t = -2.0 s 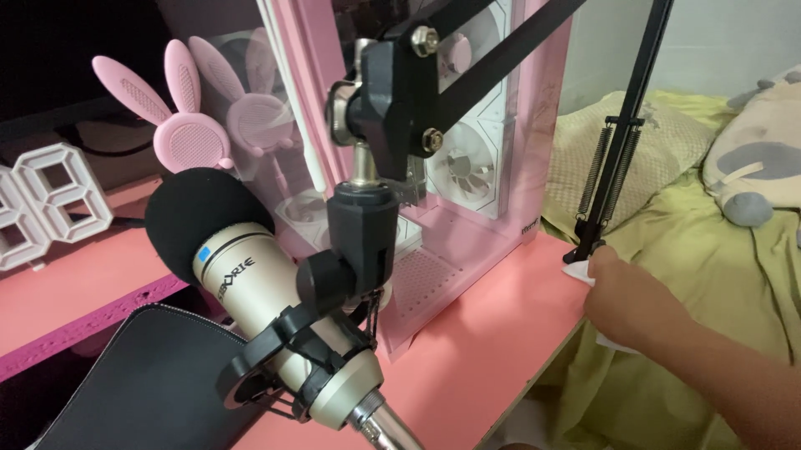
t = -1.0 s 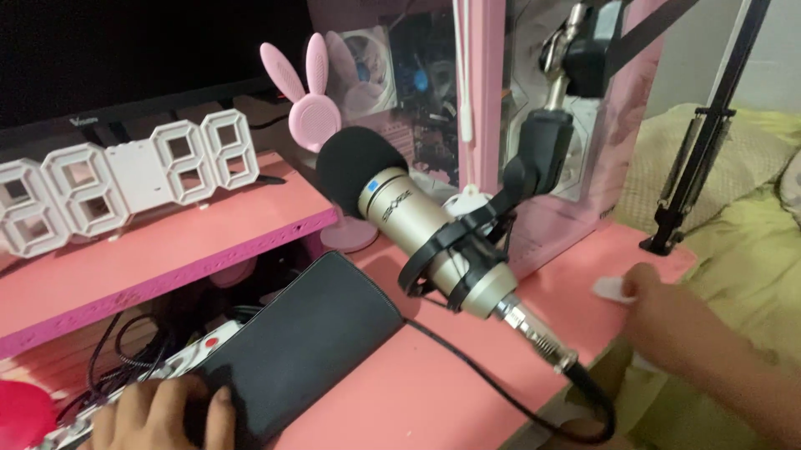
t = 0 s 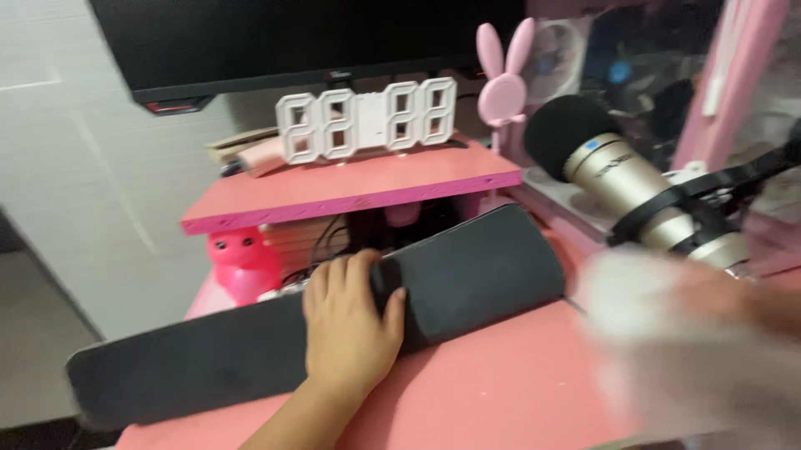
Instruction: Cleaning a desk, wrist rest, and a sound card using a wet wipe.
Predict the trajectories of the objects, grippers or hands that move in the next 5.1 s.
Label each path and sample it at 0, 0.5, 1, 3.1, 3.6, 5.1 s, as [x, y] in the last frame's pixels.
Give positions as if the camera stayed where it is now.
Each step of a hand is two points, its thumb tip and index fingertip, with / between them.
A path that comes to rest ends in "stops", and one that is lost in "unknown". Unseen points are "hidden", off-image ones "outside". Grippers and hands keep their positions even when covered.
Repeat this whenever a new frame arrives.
white wet wipe: [651, 337] [341, 449] outside outside outside outside
long black wrist rest pad: [338, 323] [373, 301] [353, 325] [398, 364] [397, 369] [387, 347]
left hand: [398, 293]/[370, 256] [373, 259]/[377, 240] [346, 293]/[345, 275] outside/[232, 445] outside outside
right hand: [542, 398]/[523, 396] [337, 396]/[336, 372] [358, 352]/[356, 268] [309, 407]/[289, 368] [311, 418]/[299, 365] [333, 417]/[323, 362]

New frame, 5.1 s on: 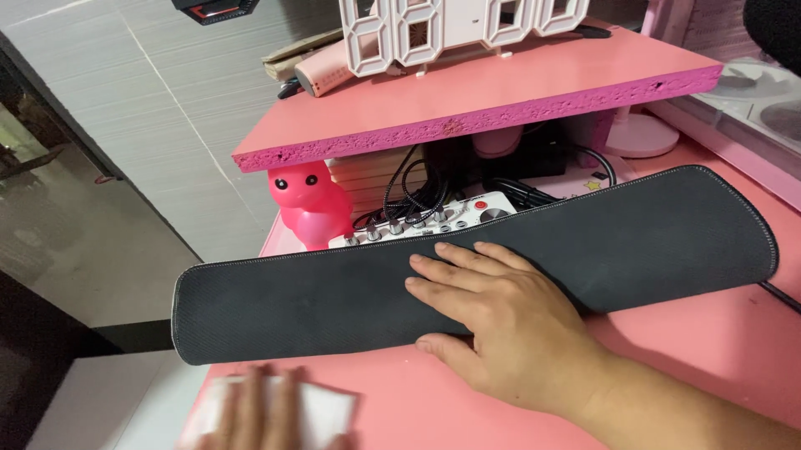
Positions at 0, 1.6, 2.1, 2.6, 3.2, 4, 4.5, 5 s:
white wet wipe: [282, 413] [418, 397] [268, 410] [333, 419] [289, 413] [280, 415] [275, 416] [260, 396]
left hand: [342, 419]/[284, 370] [461, 400]/[462, 368] [295, 424]/[269, 369] [382, 419]/[360, 390] [325, 416]/[293, 375] unknown

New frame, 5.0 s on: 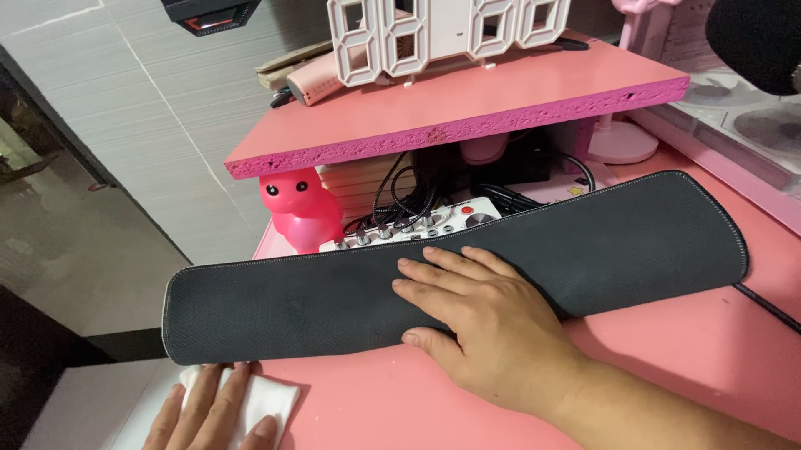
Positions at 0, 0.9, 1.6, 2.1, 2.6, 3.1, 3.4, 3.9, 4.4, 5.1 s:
white wet wipe: [250, 402] [235, 433] [251, 432] [245, 398] [220, 442] [210, 447] outside [211, 419] [210, 436] outside
left hand: [271, 418]/[241, 367] [246, 425]/[218, 401] [271, 425]/[180, 382] [244, 370]/[229, 394] [223, 408]/[227, 416] [210, 419]/[219, 426] [209, 415]/[219, 427] [220, 373]/[246, 388] [218, 397]/[240, 388] [211, 420]/[231, 415]

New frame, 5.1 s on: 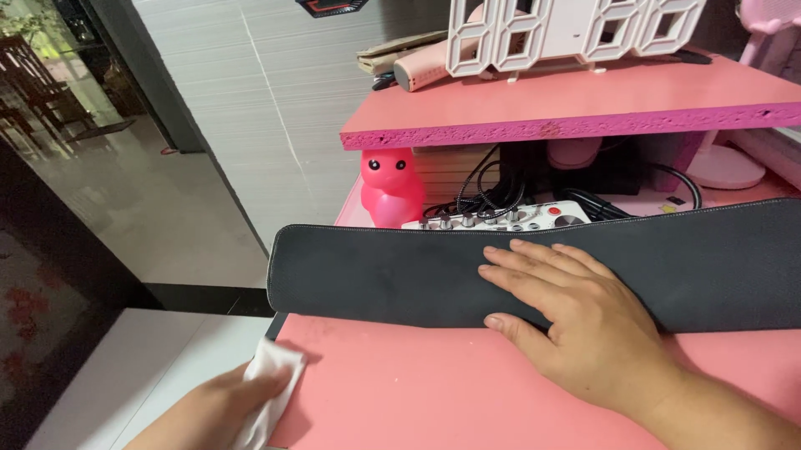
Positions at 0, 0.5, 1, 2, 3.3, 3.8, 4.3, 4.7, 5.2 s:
white wet wipe: [272, 390] [289, 369] [278, 365] [272, 363] [264, 379] [266, 376] [269, 374] [271, 371] [265, 385]
left hand: [282, 363]/[295, 363] [302, 334]/[305, 351] [281, 339]/[292, 355] [278, 332]/[288, 357] [270, 337]/[286, 354] unknown

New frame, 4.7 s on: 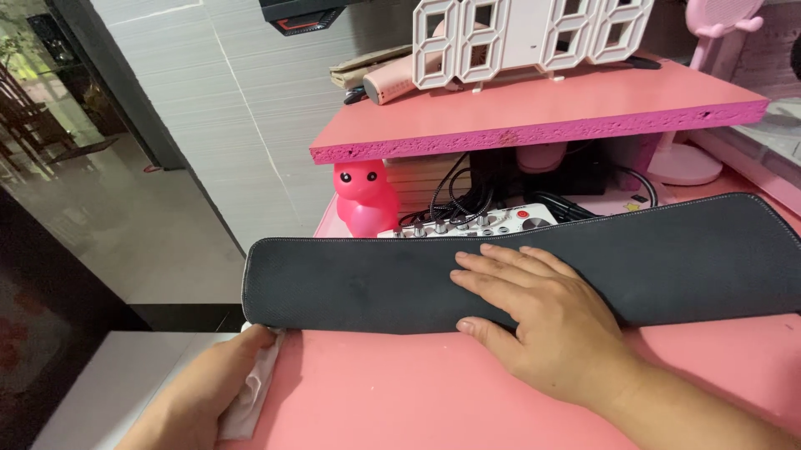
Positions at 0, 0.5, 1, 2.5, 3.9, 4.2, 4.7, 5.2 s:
white wet wipe: [253, 387] [250, 402] [261, 389] [261, 383] [256, 388] [261, 386] [248, 404] [257, 392]
left hand: [259, 341]/[278, 366] [241, 373]/[253, 389] [259, 356]/[273, 371] [256, 353]/[268, 370] [260, 364]/[271, 369] [264, 352]/[276, 374] [248, 394]/[259, 388] [255, 388]/[264, 369]

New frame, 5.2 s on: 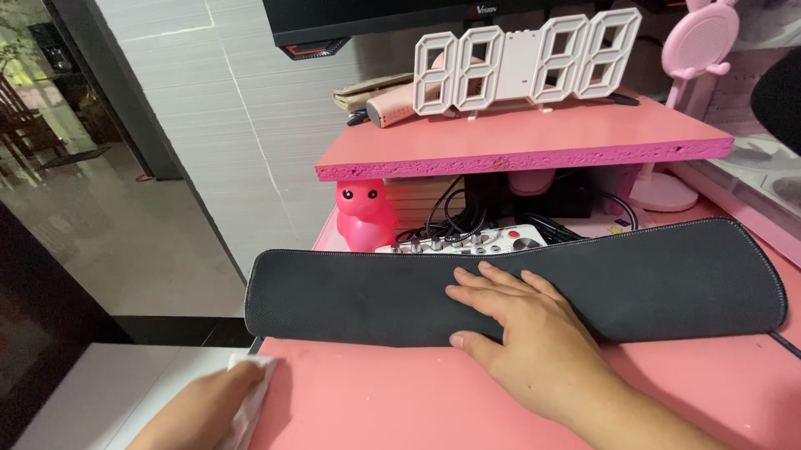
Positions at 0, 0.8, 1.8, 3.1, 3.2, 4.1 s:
white wet wipe: [250, 400] [256, 390] [263, 394] [260, 397] [258, 396] [305, 388]
left hand: [248, 396]/[258, 378] [269, 349]/[277, 374] [278, 350]/[285, 371] [281, 347]/[288, 351] [277, 346]/[283, 350] [318, 381]/[270, 326]
right hand: [461, 341]/[452, 290] [435, 350]/[440, 282] [417, 346]/[432, 273] stops

